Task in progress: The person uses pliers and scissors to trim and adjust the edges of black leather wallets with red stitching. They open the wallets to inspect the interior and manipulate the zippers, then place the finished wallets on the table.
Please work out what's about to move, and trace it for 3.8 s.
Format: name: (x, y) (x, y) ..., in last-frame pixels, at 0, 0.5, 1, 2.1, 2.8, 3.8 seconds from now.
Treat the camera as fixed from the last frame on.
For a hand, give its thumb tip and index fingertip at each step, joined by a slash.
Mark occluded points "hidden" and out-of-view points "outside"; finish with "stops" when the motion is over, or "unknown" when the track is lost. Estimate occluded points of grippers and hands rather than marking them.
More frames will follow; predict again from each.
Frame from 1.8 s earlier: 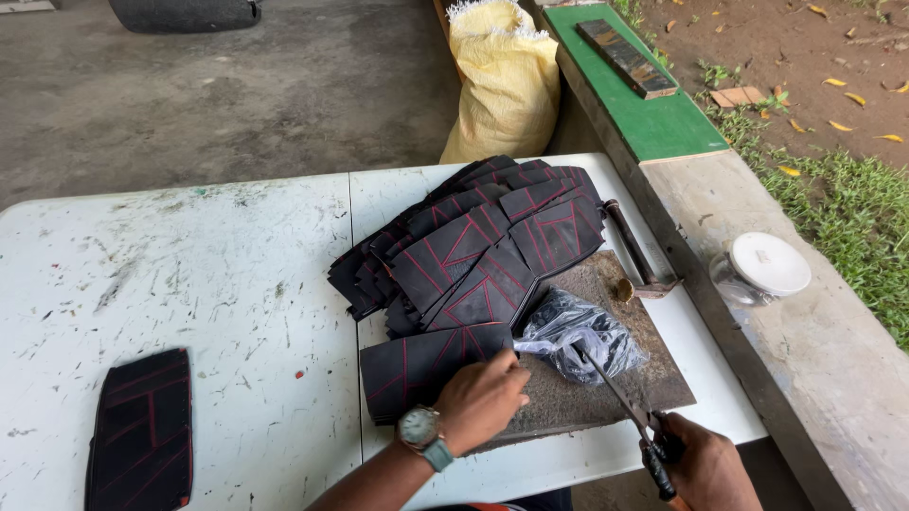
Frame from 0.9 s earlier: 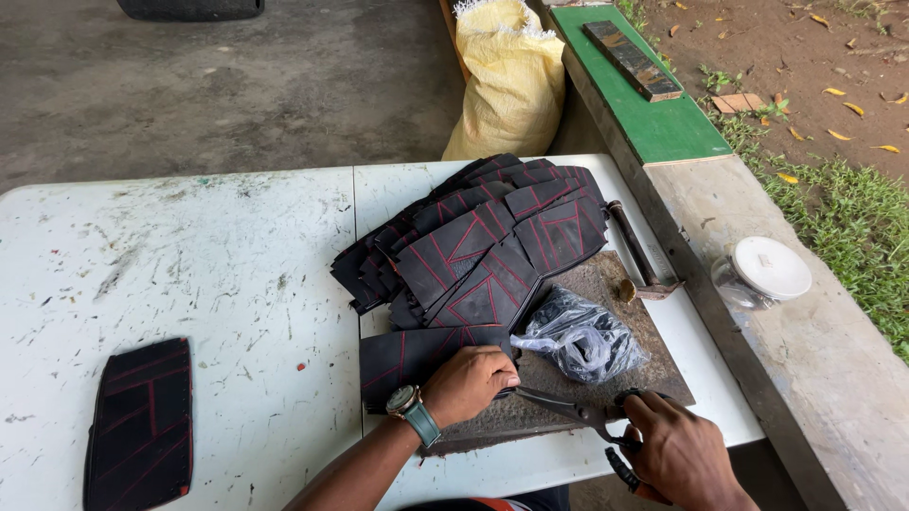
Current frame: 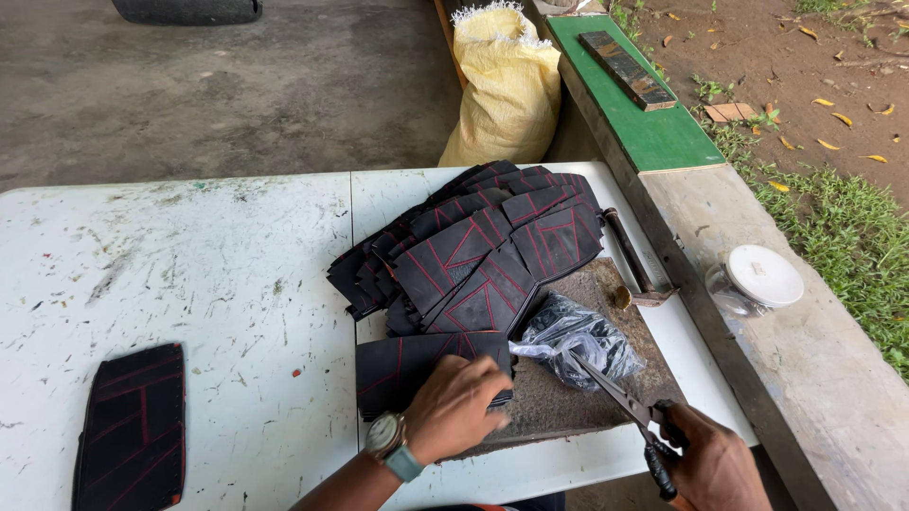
large black-handled scissors: (639, 414) (623, 436) (613, 448) (598, 448) (679, 364) (670, 370)
black wallet with red stitching: (426, 369) (455, 403) (437, 401) (434, 403) (449, 416) (459, 400)
black wallet with red stitching: (132, 429) (132, 429) (132, 429) (132, 429) (150, 424) (93, 435)
left hand: (507, 421)/(505, 385) (495, 440)/(480, 375) (524, 392)/(516, 394) (527, 386)/(525, 385) (260, 422)/(230, 392) (464, 456)/(463, 388)
right hand: (665, 438)/(660, 415) (649, 463)/(651, 443) (638, 476)/(643, 436) (635, 475)/(633, 442) (697, 407)/(714, 380) (575, 396)/(585, 383)

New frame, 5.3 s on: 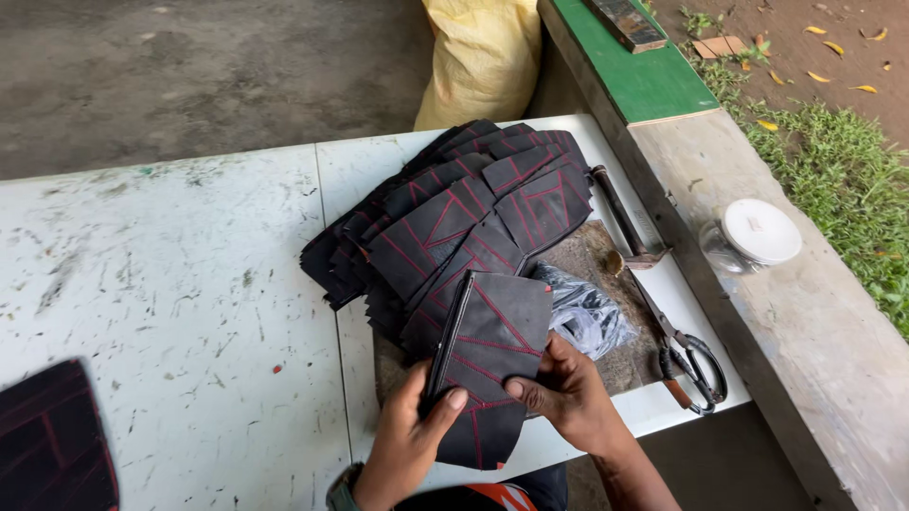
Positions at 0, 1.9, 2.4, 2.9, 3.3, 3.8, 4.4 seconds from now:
green-handled pliers: hidden hidden (378, 461) (535, 391) (557, 392) (501, 414) (498, 414)
black wallet with red stitching: (486, 366) (472, 361) (450, 354) (459, 354) (417, 359) (332, 321) (345, 314)
right hand: (513, 386)/(509, 332) (487, 365)/(512, 335) (458, 479)/(452, 414) (518, 462)/(520, 398) (547, 434)/(552, 406) (497, 454)/(492, 422) (491, 458)/(495, 444)

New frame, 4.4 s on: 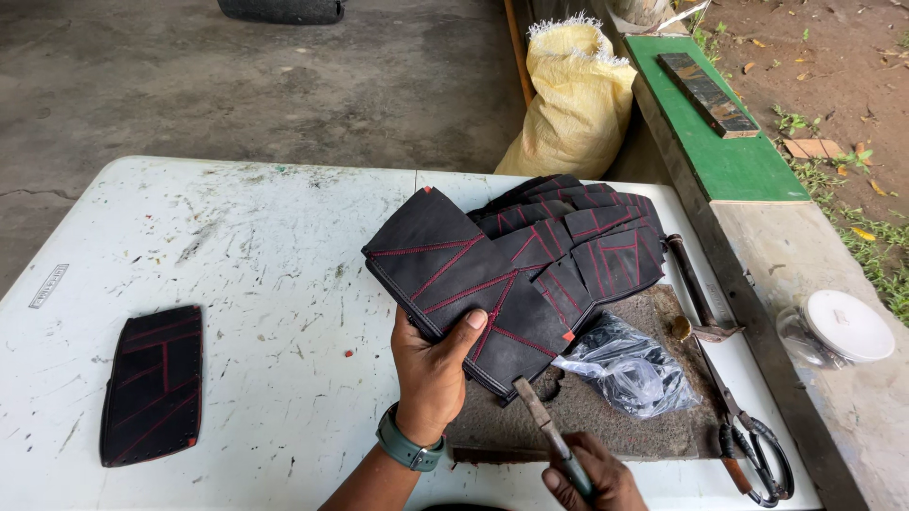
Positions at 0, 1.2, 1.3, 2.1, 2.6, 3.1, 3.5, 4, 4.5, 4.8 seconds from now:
green-handled pliers: (554, 433) (579, 424) (580, 423) (641, 362) (626, 370) (592, 406) (583, 411) (569, 425) (569, 388) (559, 367)
black wallet with red stitching: (469, 291) (469, 433) (471, 431) (529, 405) (524, 417) (493, 435) (490, 437) (485, 429) (425, 388) (464, 348)
left hand: (480, 317)/(452, 277) (484, 420)/(487, 396) (486, 421)/(494, 393) (511, 375)/(512, 353) (524, 374)/(520, 374) (524, 418)/(522, 384) (528, 418)/(524, 380) (484, 442)/(501, 388) (424, 376)/(426, 349) (443, 335)/(445, 314)
right hand: (542, 471)/(546, 462) (591, 465)/(578, 422) (593, 464)/(582, 426) (575, 410)/(578, 406) (575, 421)/(581, 422) (621, 458)/(609, 408) (620, 461)/(612, 420) (584, 459)/(587, 441) (566, 431)/(567, 401) (559, 408)/(573, 386)

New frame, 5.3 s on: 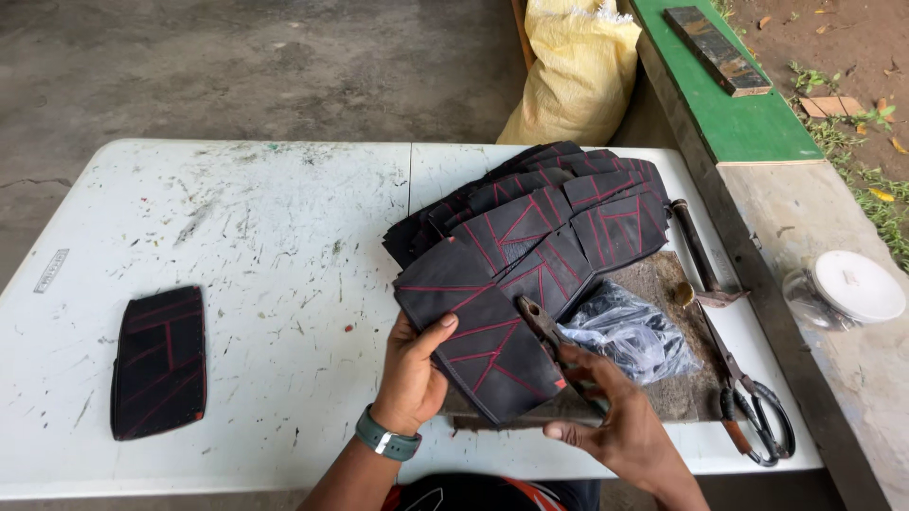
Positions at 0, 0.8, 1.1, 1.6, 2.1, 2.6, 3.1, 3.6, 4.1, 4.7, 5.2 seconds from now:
large black-handled scissors: (734, 373) (734, 373) (734, 373) (734, 373) (734, 373) (732, 374) (787, 389) (594, 303) (551, 384) (550, 388) (553, 394)
black wallet with red stitching: (477, 329) (492, 348) (482, 322) (485, 302) (471, 300) (420, 283) (404, 272) (417, 293) (412, 283) (431, 276) (434, 277)
left hand: (451, 317)/(443, 283) (435, 310)/(431, 299) (450, 318)/(446, 311) (474, 359)/(457, 296) (496, 327)/(483, 290) (457, 323)/(447, 290) (426, 306)/(420, 276) (435, 323)/(420, 281) (427, 310)/(415, 266) (446, 301)/(443, 270) (451, 304)/(445, 271)
right hand: (554, 415)/(568, 358) (553, 393)/(549, 381) (560, 388)/(561, 358) (555, 372)/(556, 327) (553, 352)/(551, 349) (768, 412)/(778, 398) (744, 430)/(771, 414) (520, 354)/(550, 349) (533, 428)/(540, 373) (531, 422)/(539, 408) (541, 416)/(551, 422)

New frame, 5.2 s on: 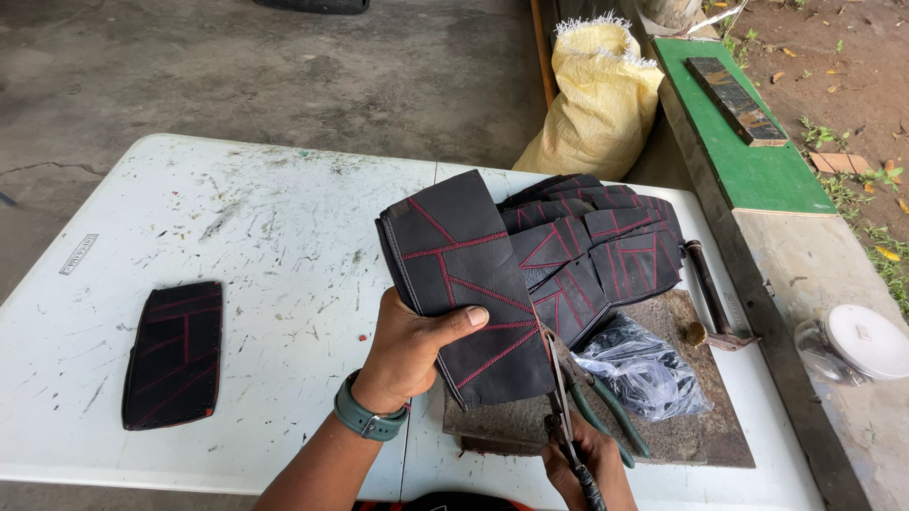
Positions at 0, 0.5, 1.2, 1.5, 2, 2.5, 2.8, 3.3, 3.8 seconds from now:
black wallet with red stitching: (466, 291) (465, 293) (468, 292) (470, 297) (475, 310) (477, 311) (478, 316) (477, 346) (472, 346)
left hand: (480, 318)/(477, 286) (477, 318)/(476, 281) (482, 321)/(481, 287) (483, 322)/(483, 289) (489, 340)/(488, 317) (487, 339)/(489, 302) (489, 340)/(489, 304) (488, 374)/(491, 318) (482, 373)/(479, 310)
right hand: (548, 441)/(559, 448) (540, 454)/(555, 455) (547, 446)/(555, 453) (545, 455)/(549, 461) (545, 455)/(548, 450) (544, 451)/(545, 446) (545, 456)/(545, 456) (557, 463)/(573, 439) (551, 453)/(575, 429)

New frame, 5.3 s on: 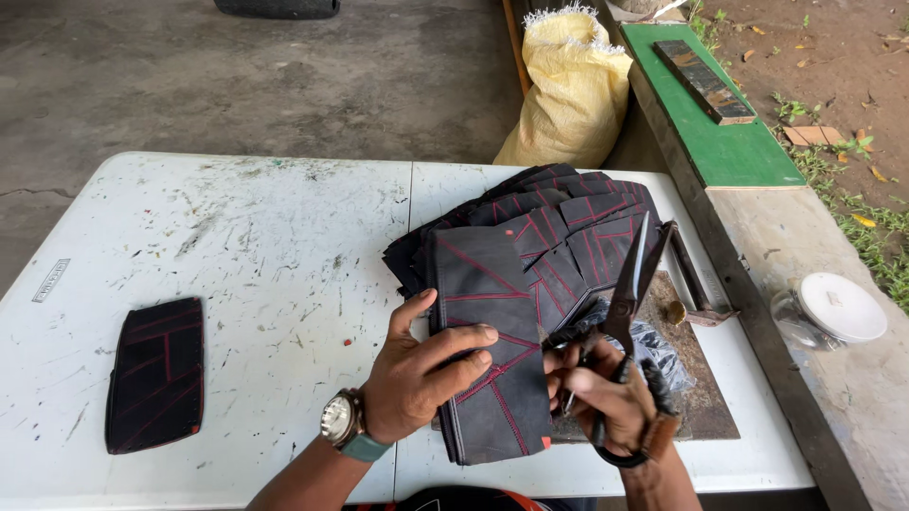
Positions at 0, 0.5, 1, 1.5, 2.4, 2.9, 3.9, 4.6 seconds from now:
large black-handled scissors: (619, 321) (591, 315) (625, 308) (642, 312) (619, 325) (602, 394) (594, 419) (594, 423)
black wallet with red stitching: (490, 343) (479, 318) (494, 368) (486, 353) (505, 402) (509, 398) (503, 407) (501, 411)
left hand: (472, 366)/(481, 366) (424, 289)/(443, 267) (480, 367)/(479, 343) (479, 320)/(466, 319) (507, 352)/(512, 346) (511, 376)/(508, 375) (506, 381)/(505, 374) (501, 386)/(501, 375)
right hand: (571, 372)/(579, 359) (527, 369)/(550, 355) (546, 351)/(569, 339) (553, 336)/(580, 325) (537, 361)/(561, 344) (609, 420)/(635, 394) (618, 449)/(632, 417) (614, 437)/(627, 418)

